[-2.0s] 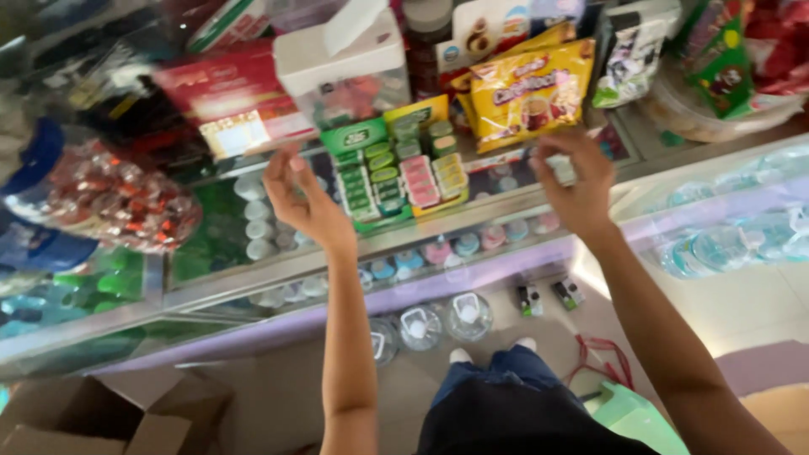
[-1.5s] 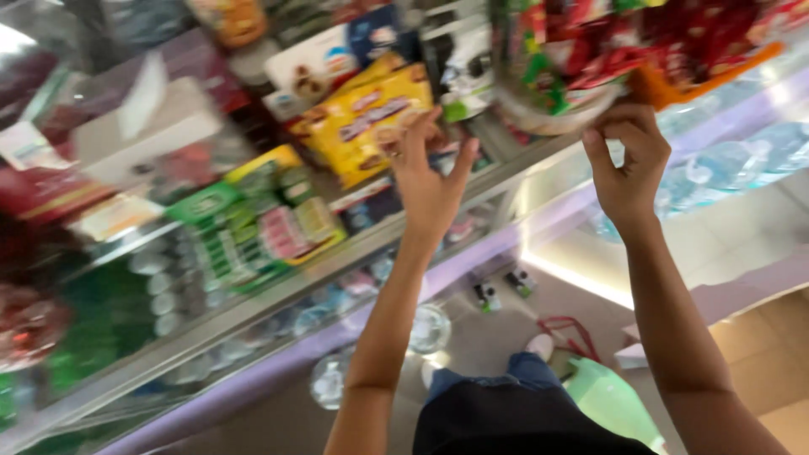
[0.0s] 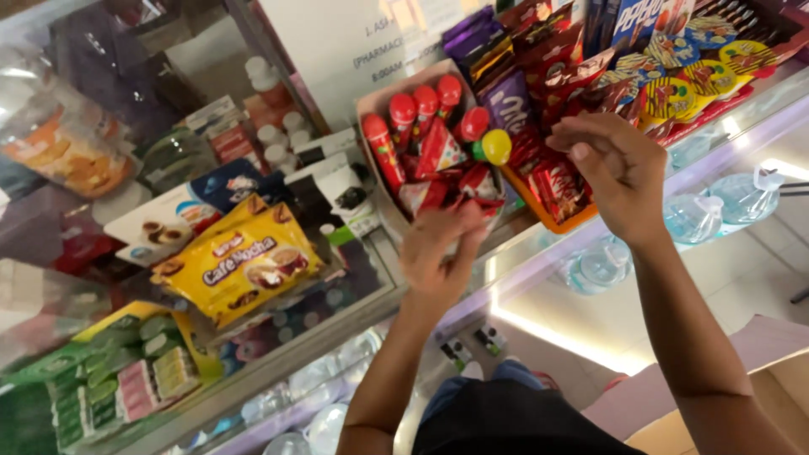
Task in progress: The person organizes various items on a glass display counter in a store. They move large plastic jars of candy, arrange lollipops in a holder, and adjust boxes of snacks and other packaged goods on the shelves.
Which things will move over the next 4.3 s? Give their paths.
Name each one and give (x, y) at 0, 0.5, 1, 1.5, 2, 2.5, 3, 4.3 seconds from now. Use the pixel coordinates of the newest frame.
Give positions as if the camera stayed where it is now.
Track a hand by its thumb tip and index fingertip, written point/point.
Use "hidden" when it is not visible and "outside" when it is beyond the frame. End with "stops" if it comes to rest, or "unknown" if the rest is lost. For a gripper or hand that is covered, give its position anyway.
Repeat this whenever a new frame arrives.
left hand: (478, 226)/(463, 204) (642, 242)/(614, 241) (746, 129)/(753, 85) (765, 119)/(761, 81) outside outside outside outside
right hand: (576, 146)/(569, 123) (707, 127)/(701, 114) (798, 77)/(805, 45) (755, 116)/(759, 84) outside outside outside outside

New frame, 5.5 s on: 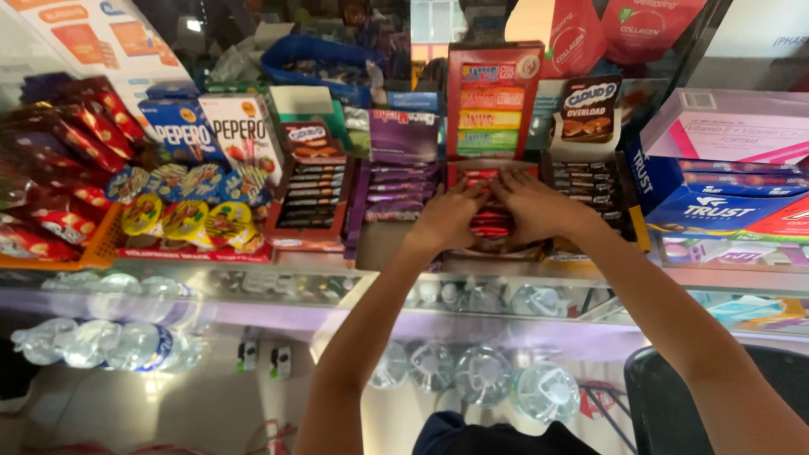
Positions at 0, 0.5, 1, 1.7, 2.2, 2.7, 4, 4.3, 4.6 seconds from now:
left hand: (479, 239)/(489, 191) (479, 202)/(475, 170) (436, 202)/(428, 168) (326, 213)/(354, 179) (339, 206)/(352, 178) (328, 205)/(343, 148) (367, 149)/(373, 149) (365, 162)/(375, 155) (351, 163)/(360, 157)
right hand: (504, 249)/(493, 178) (506, 240)/(490, 179) (479, 235)/(469, 187) (420, 180)/(419, 165) (350, 202)/(348, 195) (344, 199)/(347, 190) (363, 201)/(358, 161) (365, 208)/(363, 169) (351, 208)/(357, 171)

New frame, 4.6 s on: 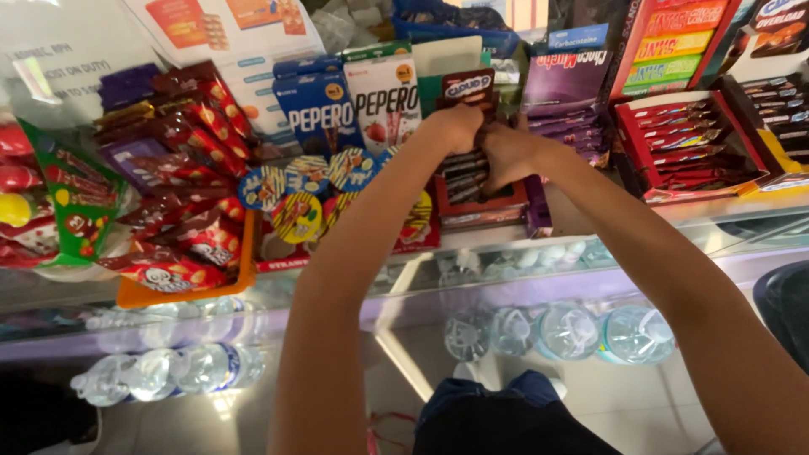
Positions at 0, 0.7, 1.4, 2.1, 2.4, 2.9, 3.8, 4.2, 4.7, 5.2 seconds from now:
left hand: (462, 144)/(466, 135) (474, 170)/(477, 126) (479, 152)/(469, 121) (477, 150)/(475, 121) (477, 147)/(466, 115) (479, 141)/(468, 114) (452, 190)/(460, 169) (101, 291)/(68, 284) (166, 278)/(161, 259) (155, 284)/(144, 267)
right hand: (487, 201)/(480, 155) (482, 187)/(466, 152) (482, 177)/(467, 141) (488, 178)/(463, 139) (506, 158)/(465, 123) (503, 170)/(470, 113) (481, 179)/(466, 161) (316, 236)/(302, 211) (271, 288)/(264, 246) (273, 277)/(269, 236)

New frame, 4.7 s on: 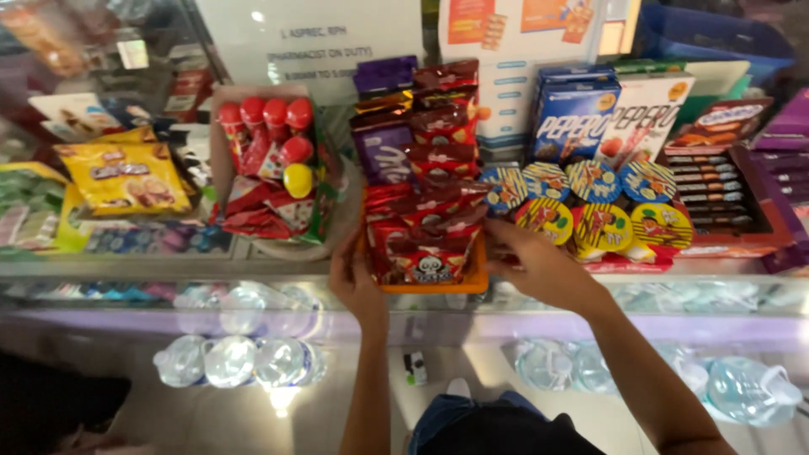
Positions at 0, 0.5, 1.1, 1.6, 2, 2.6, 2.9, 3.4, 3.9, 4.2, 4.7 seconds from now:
green and yellow Tic Tac display tray: (28, 209) (28, 209) (28, 209) (28, 209) (28, 209) (28, 209) (5, 219) outside outside outside outside
left hand: (357, 250)/(355, 231) (344, 255)/(337, 236) (250, 245)/(252, 247) (196, 253)/(183, 258) (122, 241)/(99, 235) outside outside outside outside outside outside
right hand: (488, 269)/(480, 227) (476, 260)/(479, 218) (431, 233)/(431, 207) (265, 247)/(267, 228) (202, 251)/(187, 240) (50, 249)/(41, 225) (57, 267)/(67, 238) (40, 263)/(40, 229) outside outside outside

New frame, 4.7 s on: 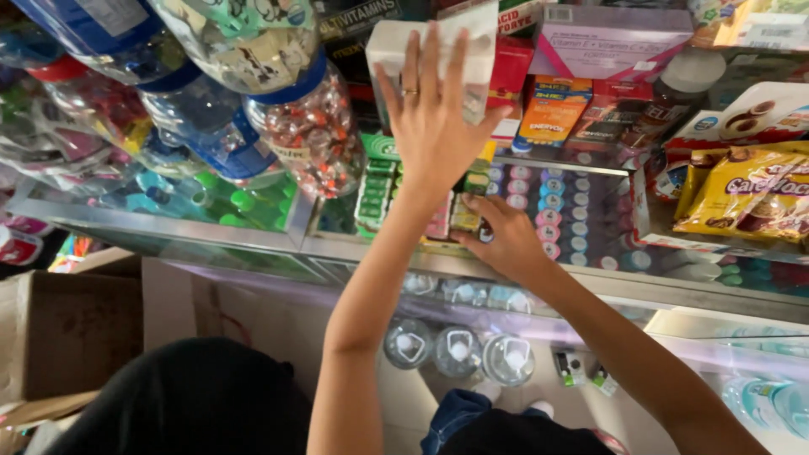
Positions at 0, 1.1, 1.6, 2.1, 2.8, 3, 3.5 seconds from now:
green and yellow Tic Tac display tray: (421, 192) (474, 176) stops
yellow Cafe Mocha sachets: (752, 192) (752, 192) (752, 192) (744, 161) (636, 165) (614, 161) (595, 162)
Kinder Joy display box: (720, 152) (720, 152) (720, 152) (741, 129) (634, 135) (616, 134) (606, 136)
left hand: (507, 106)/(473, 34) (531, 105)/(474, 24) (704, 226)/(714, 203) (718, 226)/(717, 221) (606, 223)/(611, 222) (578, 223)/(585, 216) (574, 229)/(572, 217)
right hand: (455, 238)/(465, 196) (481, 230)/(495, 180) outside (773, 235)/(799, 222) (667, 234)/(691, 222) (643, 233)/(669, 223) (633, 180)/(696, 144)

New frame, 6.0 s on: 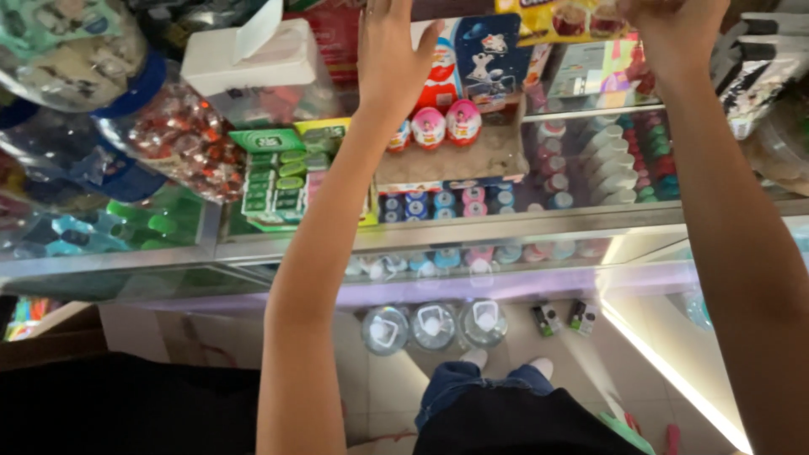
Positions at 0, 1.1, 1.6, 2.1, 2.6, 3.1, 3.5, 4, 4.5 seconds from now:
yellow Cafe Mocha sachets: (566, 18) hidden hidden outside hidden hidden hidden hidden hidden
black and white pouches: (755, 76) (755, 76) (755, 76) (755, 76) (755, 76) (755, 76) (755, 76) (807, 60) outside
left hand: (436, 22)/outside (461, 194)/(453, 172) (448, 196)/(450, 177) (450, 196)/(451, 178) (446, 197)/(450, 180) (457, 201)/(448, 191) (481, 190)/(465, 170) (732, 127)/(731, 66) (799, 81)/(763, 29)

